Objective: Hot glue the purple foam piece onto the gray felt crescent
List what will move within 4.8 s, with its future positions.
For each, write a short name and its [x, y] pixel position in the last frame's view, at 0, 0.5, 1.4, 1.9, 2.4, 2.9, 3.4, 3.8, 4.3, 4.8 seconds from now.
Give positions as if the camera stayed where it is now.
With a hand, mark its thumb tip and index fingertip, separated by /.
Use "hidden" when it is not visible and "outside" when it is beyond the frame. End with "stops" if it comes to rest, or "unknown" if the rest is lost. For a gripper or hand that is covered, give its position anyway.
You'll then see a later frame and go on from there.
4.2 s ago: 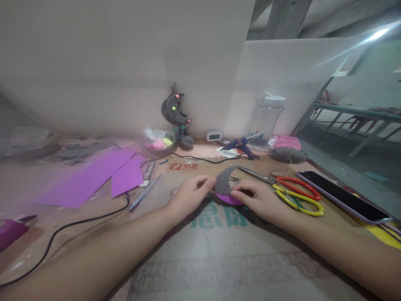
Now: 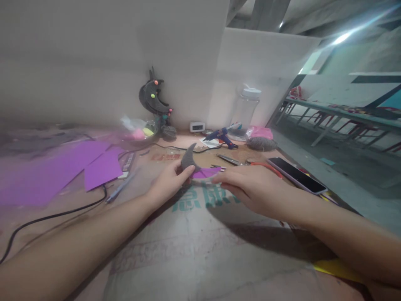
blue hot glue gun: [221, 135] [221, 135] [218, 136] [235, 135] [231, 169] [229, 173] stops

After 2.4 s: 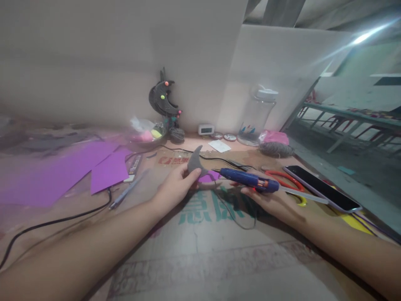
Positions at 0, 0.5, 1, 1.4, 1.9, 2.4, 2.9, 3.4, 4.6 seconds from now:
blue hot glue gun: [249, 180] [246, 184] [244, 186] [243, 186] [245, 186] [245, 185] [244, 183] [262, 154] [230, 138]
right hand: [240, 188]/[239, 185] [237, 191]/[243, 191] [236, 191]/[246, 193] [236, 191]/[246, 192] [236, 190]/[246, 191] [237, 190]/[245, 191] [237, 189]/[245, 191] [253, 159]/[250, 170] [240, 145]/[244, 147]

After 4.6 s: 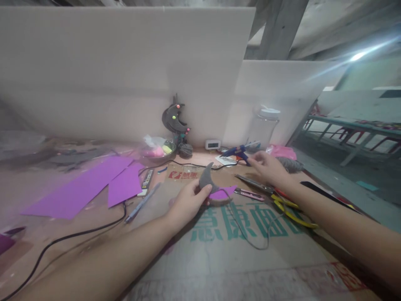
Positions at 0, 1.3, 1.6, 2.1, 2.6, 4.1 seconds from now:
gray and purple crescent: [209, 184] [213, 189] [213, 189] [215, 192] [216, 196] [220, 185]
left hand: [212, 185]/[210, 190] [215, 191]/[210, 200] [216, 191]/[211, 199] [220, 194]/[218, 198] [220, 196]/[217, 202] [217, 192]/[214, 202]
right hand: [247, 160]/[250, 161] [236, 179]/[233, 177] [240, 181]/[233, 176] [234, 197]/[225, 183] [227, 198]/[231, 200] [233, 188]/[239, 206]

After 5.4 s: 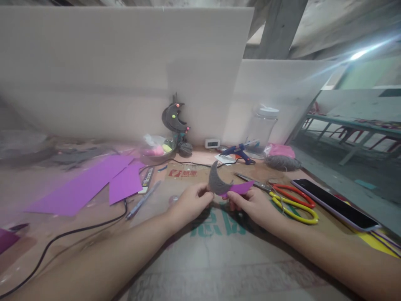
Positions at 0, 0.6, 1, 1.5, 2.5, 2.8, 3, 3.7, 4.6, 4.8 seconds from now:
gray and purple crescent: [221, 187] [214, 184] [213, 183] [214, 184] [213, 187] [212, 188] [212, 188] [213, 189] [214, 186] [215, 183]
small pink thread snips: [237, 188] [237, 188] [242, 188] [245, 183] [233, 198] [232, 206] [233, 204] [227, 198] [231, 215] [222, 219]
left hand: [211, 194]/[212, 199] [209, 179]/[203, 186] [208, 180]/[204, 183] [208, 179]/[204, 185] [206, 183]/[204, 186] [206, 184]/[205, 186] [207, 185]/[205, 187] [207, 186]/[205, 188] [208, 182]/[204, 186] [210, 180]/[204, 187]
right hand: [228, 192]/[233, 208] [243, 172]/[245, 185] [250, 191]/[246, 193] [251, 190]/[248, 189] [234, 203]/[227, 199] [229, 217]/[223, 196] [229, 213]/[225, 195] [230, 203]/[227, 195] [229, 223]/[226, 209] [229, 224]/[223, 208]

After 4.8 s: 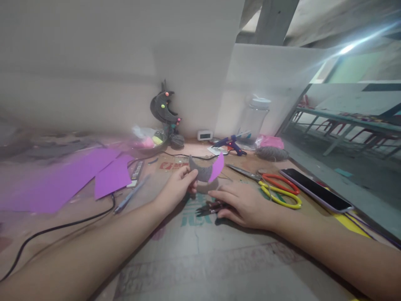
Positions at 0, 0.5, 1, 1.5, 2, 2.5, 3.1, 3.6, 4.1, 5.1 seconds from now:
gray and purple crescent: [206, 174] [213, 185] [213, 187] [212, 186] [203, 180] [201, 178] [202, 181] [203, 182] [203, 183] [205, 186]
small pink thread snips: [212, 208] [216, 207] [216, 207] [216, 207] [211, 210] [215, 191] [220, 183] [220, 184] [221, 185] [214, 214]
left hand: [201, 171]/[195, 178] [206, 178]/[200, 184] [207, 181]/[203, 187] [212, 186]/[211, 184] [205, 180]/[202, 182] [206, 183]/[205, 180] [208, 186]/[207, 186] [210, 187]/[209, 188] [211, 189]/[211, 189] [205, 187]/[203, 184]
right hand: [219, 213]/[213, 199] [218, 184]/[216, 183] [221, 180]/[218, 185] [218, 184]/[221, 188] [215, 219]/[210, 207] [227, 198]/[213, 190] [221, 187]/[220, 182] [220, 187]/[220, 184] [220, 188]/[218, 184] [221, 196]/[221, 190]

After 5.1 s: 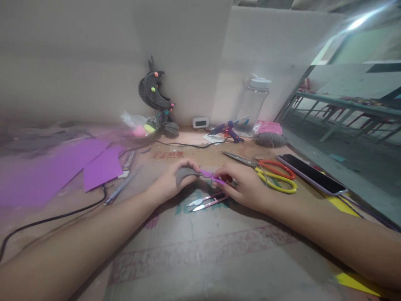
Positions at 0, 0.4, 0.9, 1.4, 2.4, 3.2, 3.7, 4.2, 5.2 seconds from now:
gray and purple crescent: [199, 174] [202, 166] [199, 163] stops
blue hot glue gun: [226, 130] [226, 130] [226, 130] [229, 139] [238, 165] [233, 175] [233, 175] [234, 175] hidden
left hand: [200, 175]/[198, 172] [203, 170]/[203, 162] [197, 160]/[193, 170] [196, 160]/[194, 168] [194, 158]/[191, 167] [195, 161]/[192, 168] stops
right hand: [216, 183]/[217, 177] [216, 187]/[218, 192] [232, 151]/[232, 154] unknown

